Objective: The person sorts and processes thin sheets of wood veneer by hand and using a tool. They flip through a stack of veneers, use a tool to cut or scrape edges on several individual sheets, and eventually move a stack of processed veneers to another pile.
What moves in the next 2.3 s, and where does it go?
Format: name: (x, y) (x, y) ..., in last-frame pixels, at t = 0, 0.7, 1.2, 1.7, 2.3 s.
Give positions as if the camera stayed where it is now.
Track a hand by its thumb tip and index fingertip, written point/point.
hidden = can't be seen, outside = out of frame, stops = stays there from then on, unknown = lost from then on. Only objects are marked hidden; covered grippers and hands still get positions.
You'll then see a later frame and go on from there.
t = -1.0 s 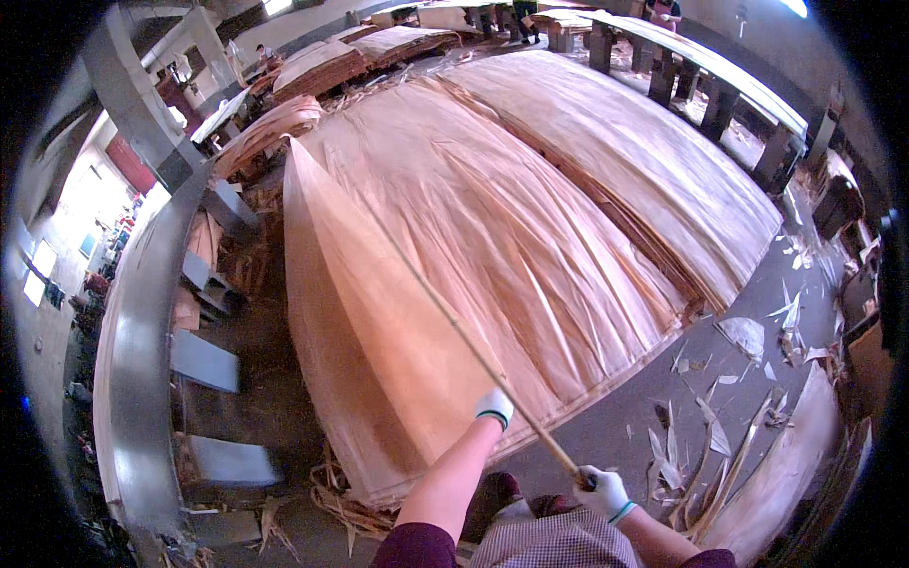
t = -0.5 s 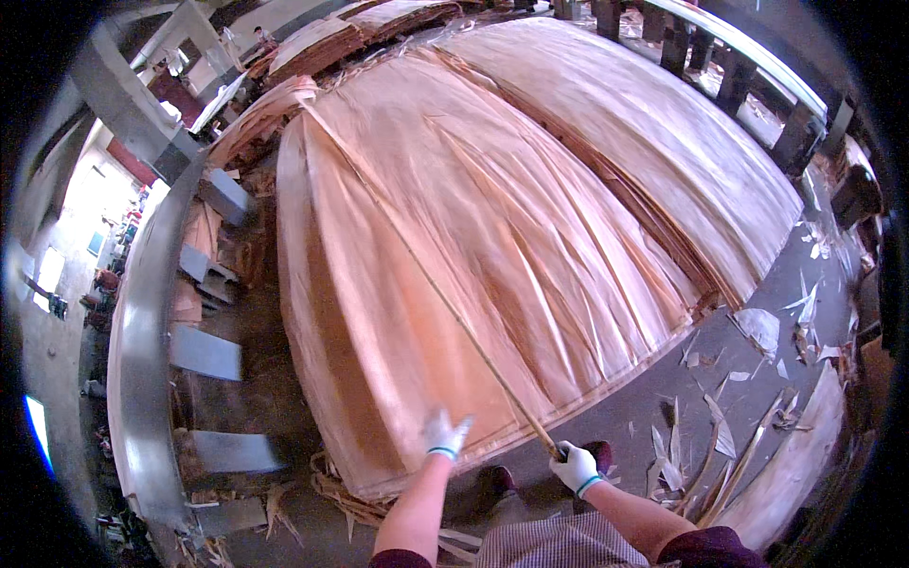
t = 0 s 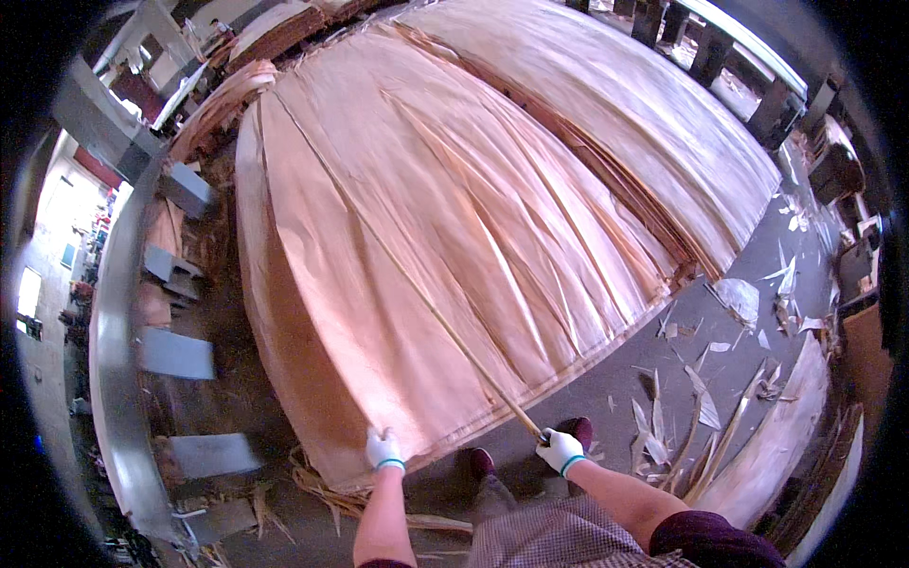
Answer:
long wooden stick: (412, 284) (517, 422) (536, 409) (447, 479) (489, 464)
thin peach veneer sheet: (366, 298) (429, 252) (445, 240) (465, 254) (478, 199)
left hand: (388, 428)/(375, 425) (492, 335)/(462, 319) (501, 351)/(495, 352) (439, 363)/(438, 352) (472, 373)/(454, 353)
right hand: (538, 446)/(543, 439) (532, 452)/(533, 443) (549, 445)/(549, 442) (625, 353)/(591, 364) (563, 338)/(565, 341)

